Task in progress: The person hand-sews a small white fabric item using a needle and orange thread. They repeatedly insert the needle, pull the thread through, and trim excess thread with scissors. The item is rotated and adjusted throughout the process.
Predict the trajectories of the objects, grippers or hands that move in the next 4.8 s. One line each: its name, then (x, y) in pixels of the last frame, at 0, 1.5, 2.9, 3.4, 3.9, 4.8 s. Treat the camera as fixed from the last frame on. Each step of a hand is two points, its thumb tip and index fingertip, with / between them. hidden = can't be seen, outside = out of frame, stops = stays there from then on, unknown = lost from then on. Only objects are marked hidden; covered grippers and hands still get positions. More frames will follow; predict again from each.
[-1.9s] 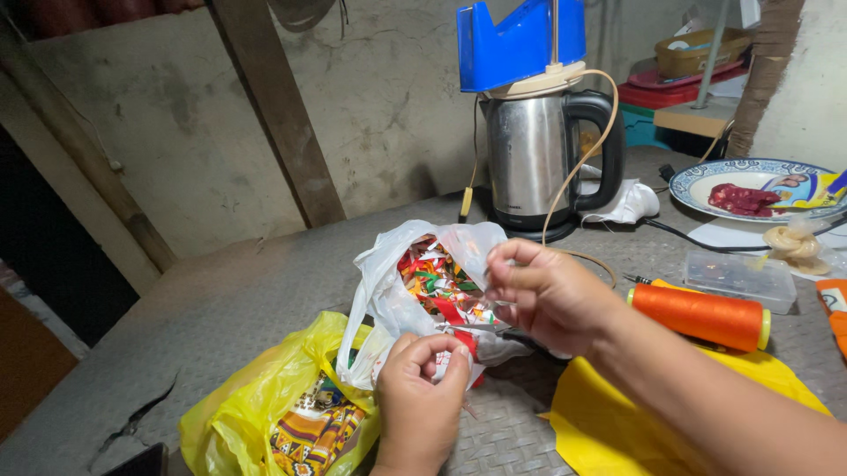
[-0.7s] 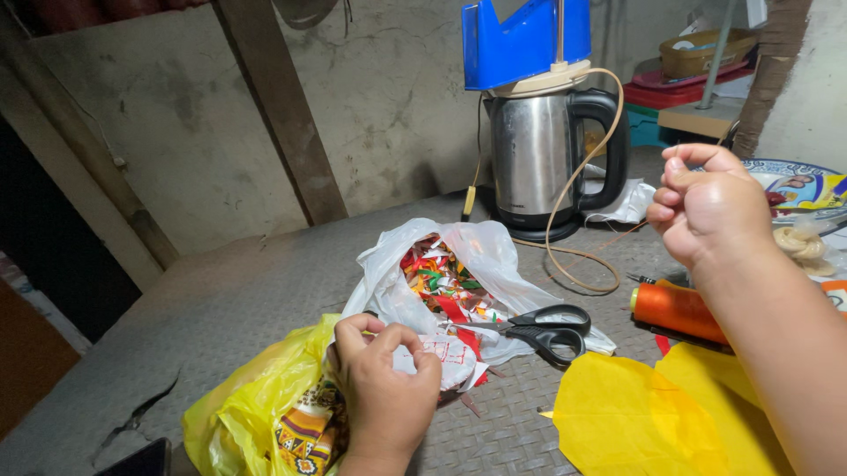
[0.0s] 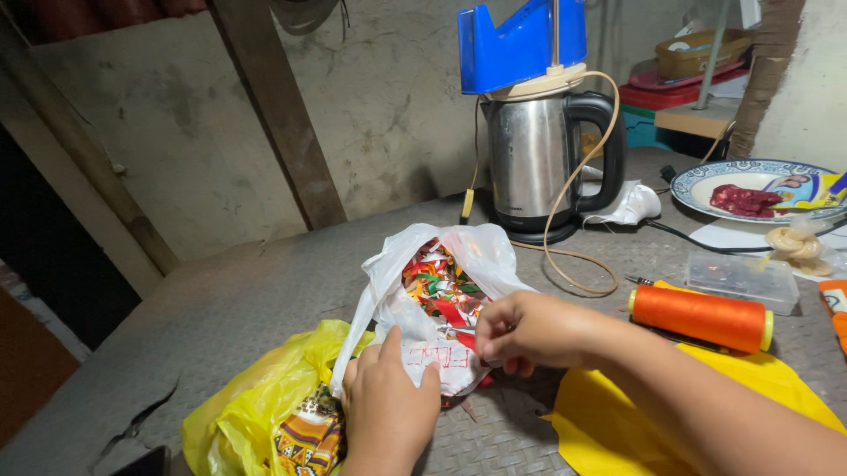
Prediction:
white stitched fabric item: (439, 366) (453, 359) (460, 365) (462, 407) (445, 388) (449, 396)
needle with orange thread: (478, 357) (484, 326) (491, 335) (472, 346) (461, 359) (461, 330)
left hand: (435, 370)/(391, 324) (466, 386)/(457, 325) (456, 375)/(460, 328) (462, 383)/(464, 356) (437, 353)/(439, 331) (449, 364)/(445, 339)
right hand: (488, 349)/(492, 353) (494, 321)/(489, 323) (497, 338)/(494, 337) (486, 343)/(482, 342) (484, 347)/(483, 347) (477, 329)/(470, 327)

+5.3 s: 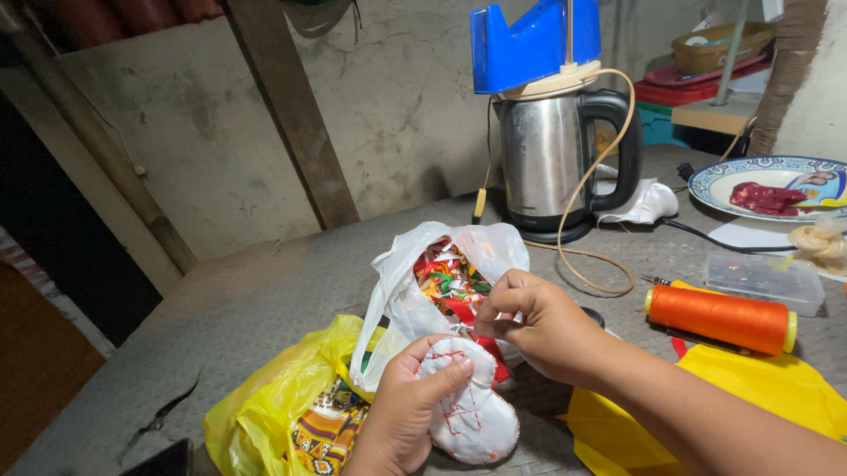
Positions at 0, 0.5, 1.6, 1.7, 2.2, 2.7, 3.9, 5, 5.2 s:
needle with orange thread: (475, 335) (472, 337) (471, 330) (471, 331) (472, 330) (471, 340) (749, 169) (470, 335) (472, 336)
yellow fabric cutout: (630, 435) (630, 435) (630, 435) (630, 435) (630, 435) (630, 435) (630, 435) (622, 333) (619, 333)
right hand: (489, 335)/(481, 333) (487, 339)/(482, 337) (490, 336)/(481, 330) (490, 335)/(481, 329) (488, 336)/(480, 330) (486, 341)/(479, 338) (721, 155)/(725, 149) (494, 332)/(481, 333) (497, 333)/(484, 334)

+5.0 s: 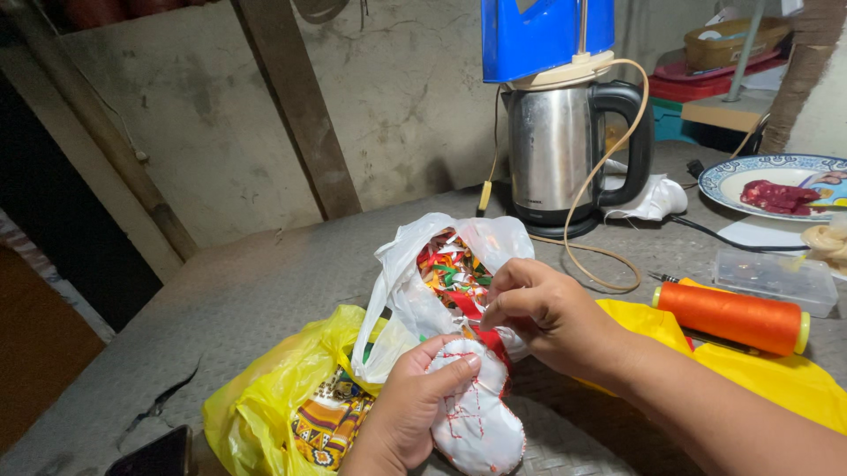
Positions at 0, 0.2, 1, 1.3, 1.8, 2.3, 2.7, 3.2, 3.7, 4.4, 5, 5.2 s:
needle with orange thread: (476, 329) (478, 330) (479, 332) (479, 334) (478, 340) (468, 340) (525, 256) (761, 119) (503, 302) (486, 351) stops
right hand: (501, 327)/(488, 327) (504, 328)/(491, 329) (508, 330)/(492, 331) (505, 332)/(494, 334) (503, 338)/(495, 341) (493, 352)/(470, 337) (540, 239)/(533, 240) (766, 110)/(779, 117) (523, 296)/(513, 292) (513, 342)/(496, 348) (511, 348)/(498, 349) (497, 352)/(493, 352)

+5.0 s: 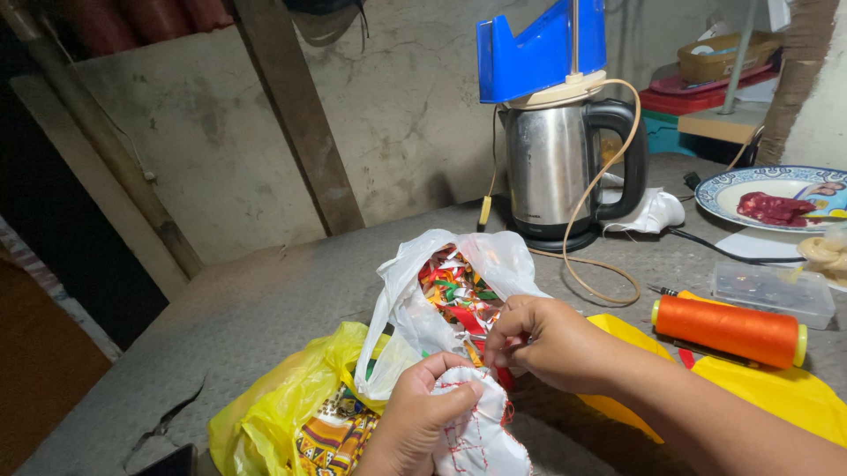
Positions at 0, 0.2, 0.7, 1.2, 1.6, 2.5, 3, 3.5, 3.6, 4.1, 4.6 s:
needle with orange thread: (487, 368) (487, 370) (482, 373) (477, 366) (479, 363) (473, 354) (471, 362) (470, 363) (471, 362) (469, 367) (468, 380)
left hand: (476, 389)/(477, 373) (474, 389)/(475, 371) (474, 386)/(474, 373) (473, 384)/(474, 371) (469, 373)/(473, 364) (463, 372)/(465, 361) (464, 372)/(467, 360) (462, 372)/(468, 362) (461, 371)/(469, 362) (466, 375)/(474, 362) (470, 379)/(473, 368)
right hand: (512, 364)/(500, 365) (498, 368)/(494, 368) (496, 377)/(489, 374) (491, 374)/(478, 361) (491, 367)/(478, 361) (488, 360)/(479, 356) (483, 362)/(475, 360) (481, 364)/(473, 363) (482, 363)/(473, 361) (480, 371)/(472, 367) (477, 377)/(473, 374)

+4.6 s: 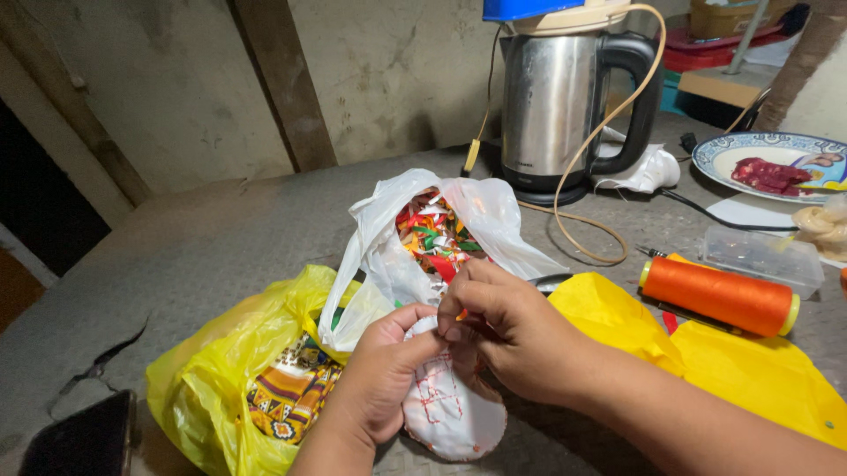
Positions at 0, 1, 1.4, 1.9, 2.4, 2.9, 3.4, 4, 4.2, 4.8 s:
needle with orange thread: (447, 333) (480, 300) (491, 289) (475, 325) (472, 326) (470, 326) (469, 327) (467, 329) (464, 324) (451, 338)

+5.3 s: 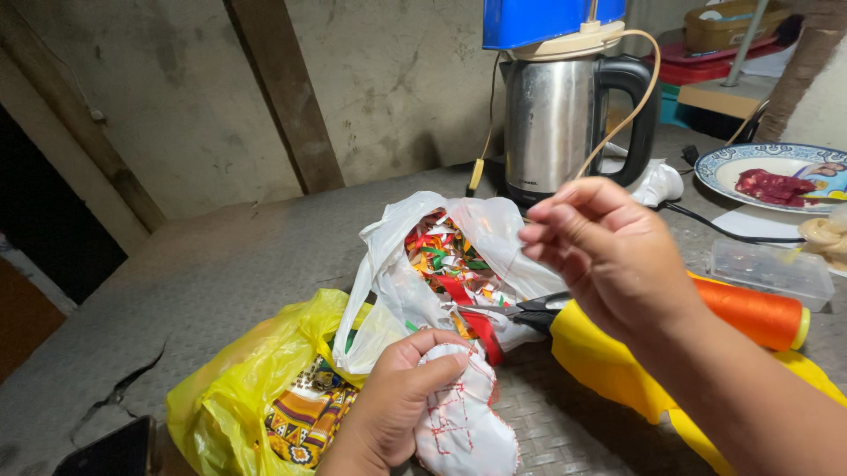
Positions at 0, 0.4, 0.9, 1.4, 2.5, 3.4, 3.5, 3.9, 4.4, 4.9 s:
needle with orange thread: (536, 222) (559, 220) (495, 358) (499, 379) (809, 74) (588, 206) (540, 261) (486, 349) stops
left hand: (463, 358)/(471, 349) (465, 367)/(478, 361) (459, 354)/(472, 347) (459, 355)/(473, 347) (475, 372)/(479, 363) (465, 363)/(474, 356) (462, 357)/(472, 355) stops
right hand: (559, 212)/(557, 208) (589, 216)/(571, 208) (513, 360)/(499, 356) (507, 378)/(507, 378) (777, 104)/(781, 110) (617, 196)/(611, 190) (554, 257)/(544, 251) (510, 338)/(495, 337) (502, 344)/(490, 341) (504, 341)/(492, 342)

